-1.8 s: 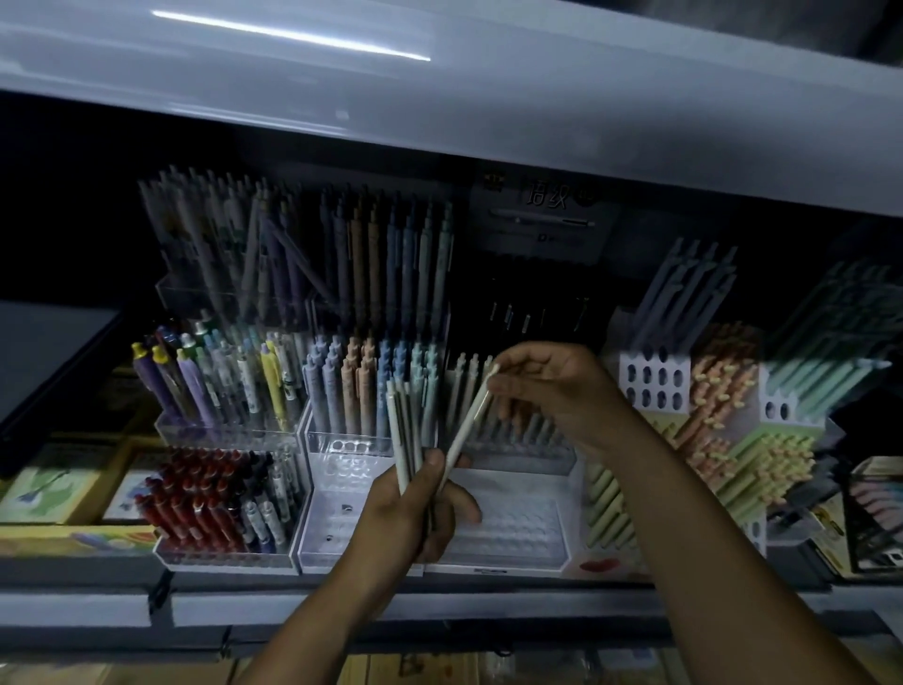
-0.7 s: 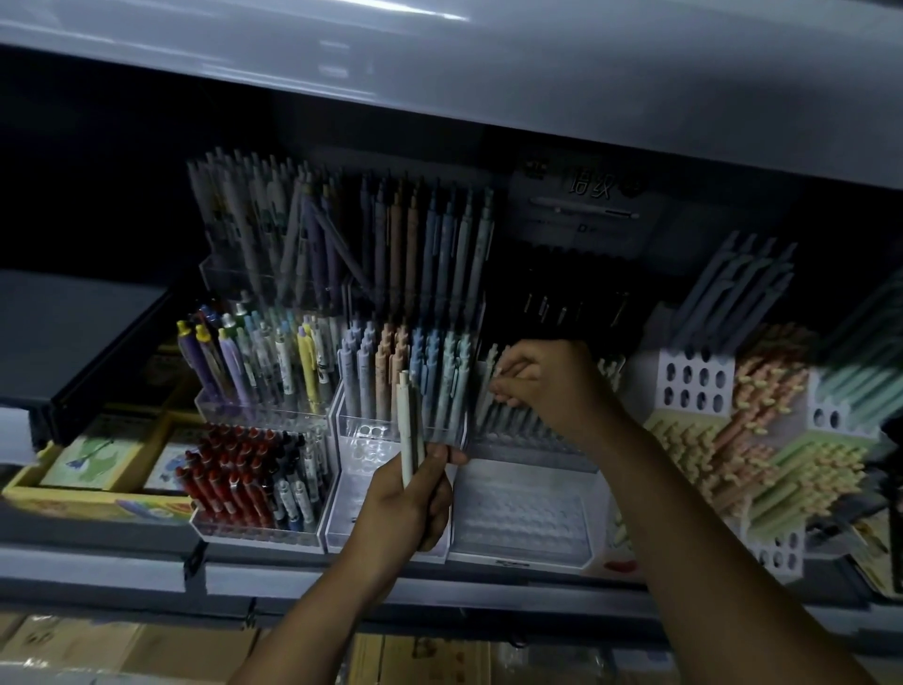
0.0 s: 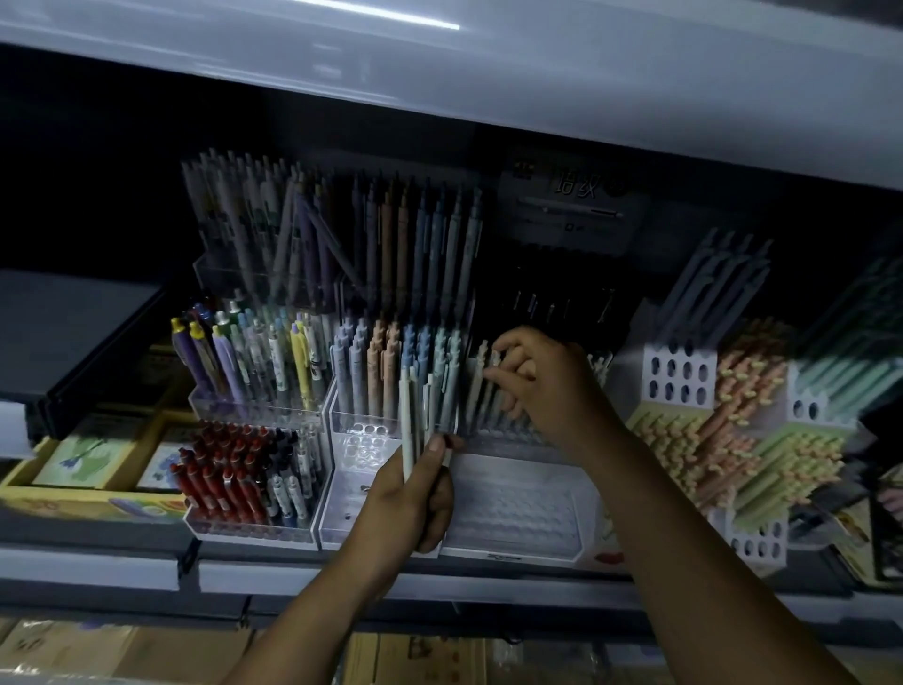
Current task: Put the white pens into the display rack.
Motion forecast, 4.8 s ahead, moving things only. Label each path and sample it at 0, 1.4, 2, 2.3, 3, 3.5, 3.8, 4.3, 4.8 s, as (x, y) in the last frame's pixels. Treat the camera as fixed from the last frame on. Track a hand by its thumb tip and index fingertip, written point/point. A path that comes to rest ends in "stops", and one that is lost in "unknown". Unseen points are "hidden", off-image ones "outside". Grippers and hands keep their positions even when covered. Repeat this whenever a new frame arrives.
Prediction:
bunch of white pens: (415, 427) (438, 424) (446, 424) (448, 421) hidden hidden hidden hidden hidden
white pen: hidden hidden hidden hidden (524, 370) (508, 391) (503, 395) hidden hidden
white pen: hidden hidden hidden hidden (447, 410) (442, 409) (453, 409) (460, 414) (497, 419)
left hand: (437, 440)/(463, 455) (436, 434)/(442, 477) (427, 431)/(465, 463) (423, 427)/(465, 458) (430, 432)/(448, 457) (441, 445)/(450, 457) (450, 451)/(465, 448) (461, 461)/(467, 434) (471, 486)/(487, 479)
right hand: (491, 370)/(496, 353) (514, 361)/(510, 354) (494, 372)/(496, 362) (493, 372)/(491, 363) (556, 343)/(555, 339) (518, 378)/(519, 369) (511, 384)/(513, 374) (516, 383)/(525, 382) (513, 375)/(500, 384)

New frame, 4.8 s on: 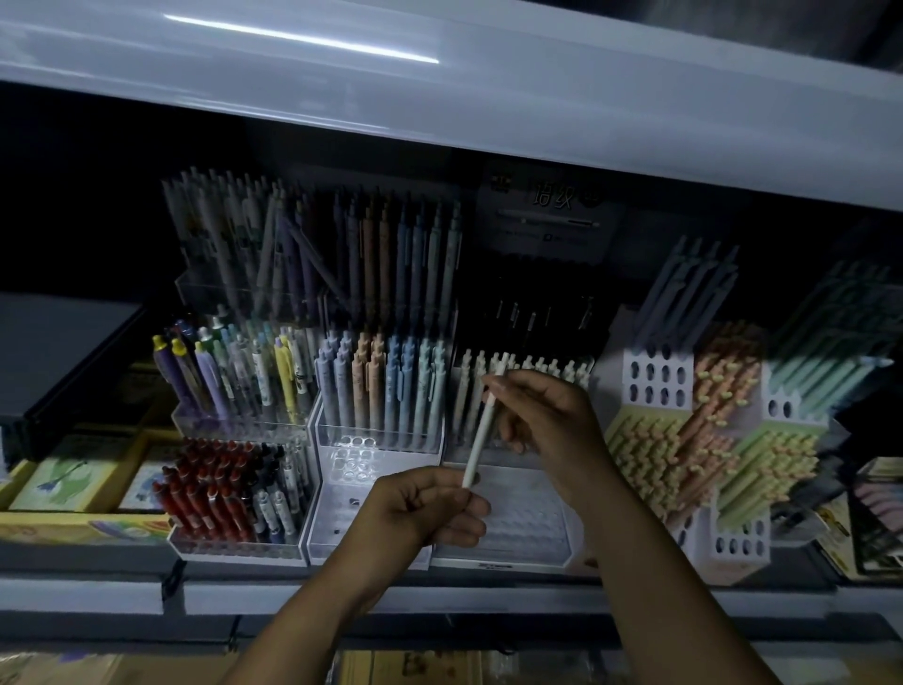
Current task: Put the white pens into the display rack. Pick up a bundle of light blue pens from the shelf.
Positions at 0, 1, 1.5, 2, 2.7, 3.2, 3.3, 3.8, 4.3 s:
white pen: (483, 427) (526, 388) (509, 401) hidden hidden hidden hidden hidden hidden
left hand: (458, 495)/(475, 487) (442, 481)/(455, 472) (443, 470)/(442, 452) (426, 457)/(418, 430) unknown
right hand: (497, 382)/(484, 392) (540, 374)/(537, 367) (507, 397)/(523, 416) (494, 427)/(495, 410) unknown

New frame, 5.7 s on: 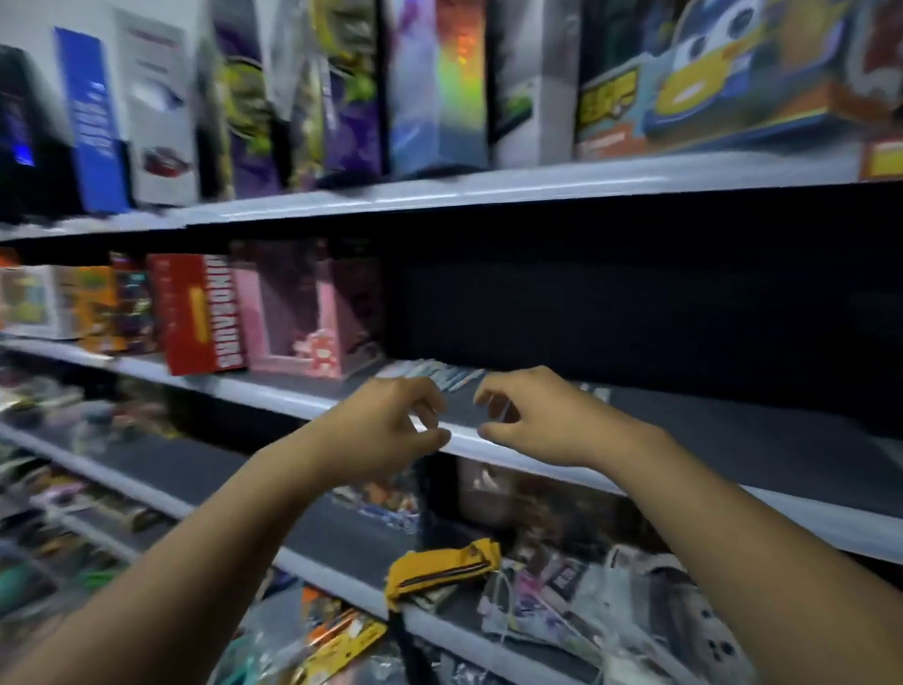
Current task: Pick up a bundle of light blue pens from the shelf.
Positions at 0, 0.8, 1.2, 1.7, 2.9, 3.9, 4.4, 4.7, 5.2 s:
bundle of light blue pens: (595, 393) (595, 393) (595, 393) (562, 390) (564, 338) (594, 332) (595, 335) (592, 335) (585, 342)
left hand: (446, 431)/(443, 413) (573, 396)/(556, 384) (543, 410)/(556, 375) (589, 388)/(572, 374) (557, 358)/(556, 356) (610, 369)/(610, 362) (611, 377)/(617, 377) (610, 375)/(616, 367) (608, 381)/(609, 377)
right hand: (478, 427)/(475, 405) (596, 380)/(603, 391) (597, 379)/(601, 390) (592, 391)/(580, 388) (604, 344)/(604, 331) (580, 330)/(586, 323) (584, 331)/(593, 328) (573, 337)/(582, 330) (569, 358)/(575, 344)

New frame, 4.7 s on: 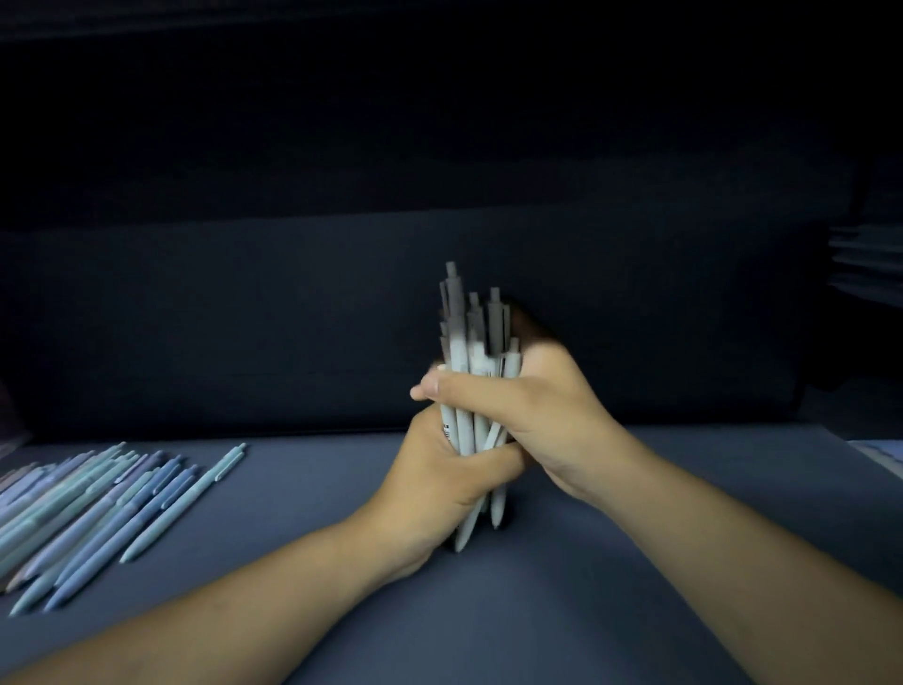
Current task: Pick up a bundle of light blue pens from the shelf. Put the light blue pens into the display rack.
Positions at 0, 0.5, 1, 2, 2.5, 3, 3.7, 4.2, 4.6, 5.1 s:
bundle of light blue pens: (477, 407) (460, 433) (486, 438) (498, 411) (517, 405) hidden hidden hidden hidden hidden
left hand: (511, 449)/(522, 432) (512, 474)/(513, 460) (538, 495)/(546, 454) (542, 484)/(524, 468) (530, 493)/(511, 485) unknown
right hand: (422, 385)/(441, 358) (419, 439)/(429, 396) (428, 399)/(454, 374) (467, 367)/(468, 389) (609, 506)/(627, 436) unknown

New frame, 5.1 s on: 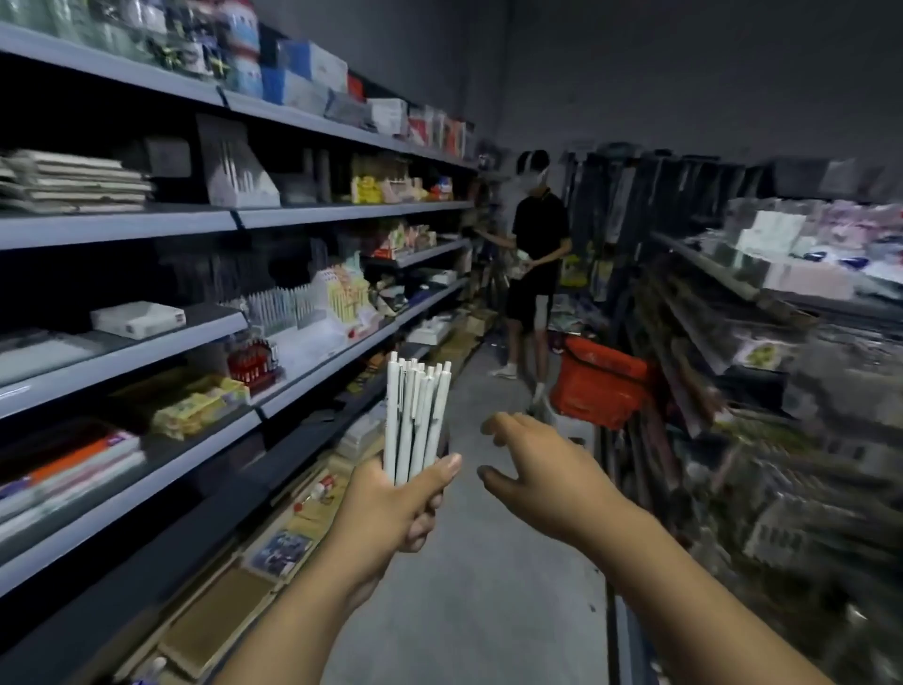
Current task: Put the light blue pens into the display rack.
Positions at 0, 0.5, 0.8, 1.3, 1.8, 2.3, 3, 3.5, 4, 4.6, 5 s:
bundle of light blue pens: (415, 427) (400, 307) (407, 293) (370, 282) (313, 290) (297, 300) (297, 295) (296, 300) stops
light blue pen: hidden hidden hidden (377, 279) (336, 274) (312, 293) (304, 304) hidden hidden hidden hidden
left hand: (457, 455)/(440, 474) (420, 324)/(412, 332) (425, 305)/(416, 310) (383, 291)/(382, 290) (328, 296)/(334, 301) (310, 303)/(317, 309) (307, 298)/(317, 299) (308, 300)/(317, 309) (310, 303)/(320, 307) (306, 306)/(317, 311) (306, 306)/(315, 314)
right hand: (476, 465)/(484, 430) (437, 324)/(437, 309) (423, 298)/(423, 300) (377, 283)/(380, 288) (336, 276)/(337, 278) (311, 295)/(321, 296) (306, 306)/(311, 310) (311, 304)/(310, 303) (310, 296)/(311, 300) (311, 299)/(321, 301) (309, 310)/(316, 308)

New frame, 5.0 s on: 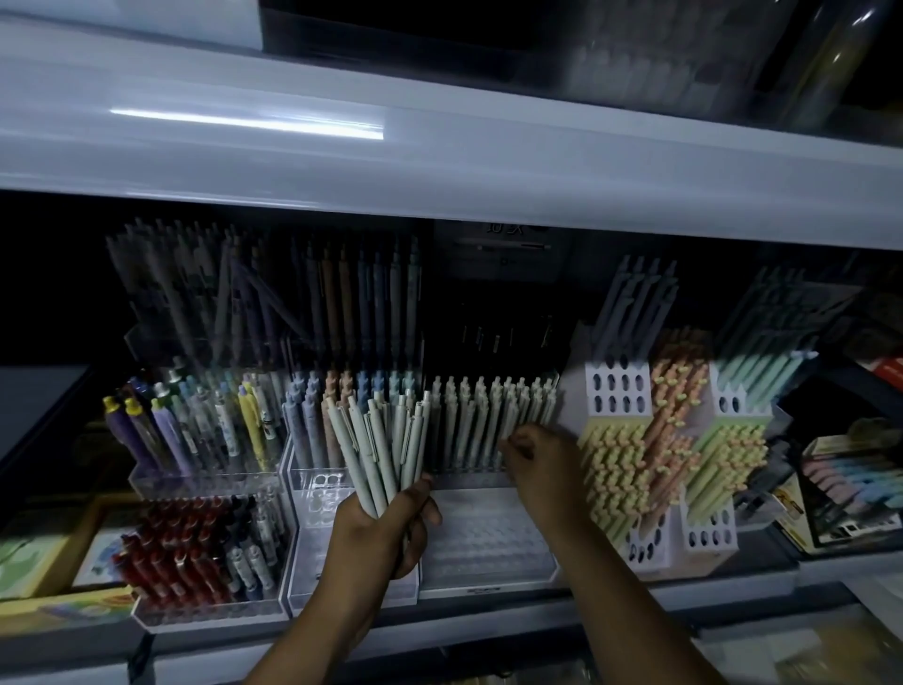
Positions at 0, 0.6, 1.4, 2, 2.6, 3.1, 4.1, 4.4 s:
light blue pen: hidden hidden hidden hidden hidden hidden (464, 441) (535, 412)
left hand: (420, 481)/(428, 523) (426, 483)/(436, 525) (430, 488)/(441, 529) (429, 488)/(439, 532) (429, 491)/(436, 535) (430, 496)/(440, 540) (433, 483)/(453, 509) (432, 486)/(444, 515)
right hand: (501, 443)/(512, 458) (508, 421)/(518, 403) (501, 395)/(515, 415) (497, 398)/(508, 414) (495, 406)/(506, 432) (495, 410)/(515, 437) (454, 455)/(454, 466) (531, 417)/(532, 436)

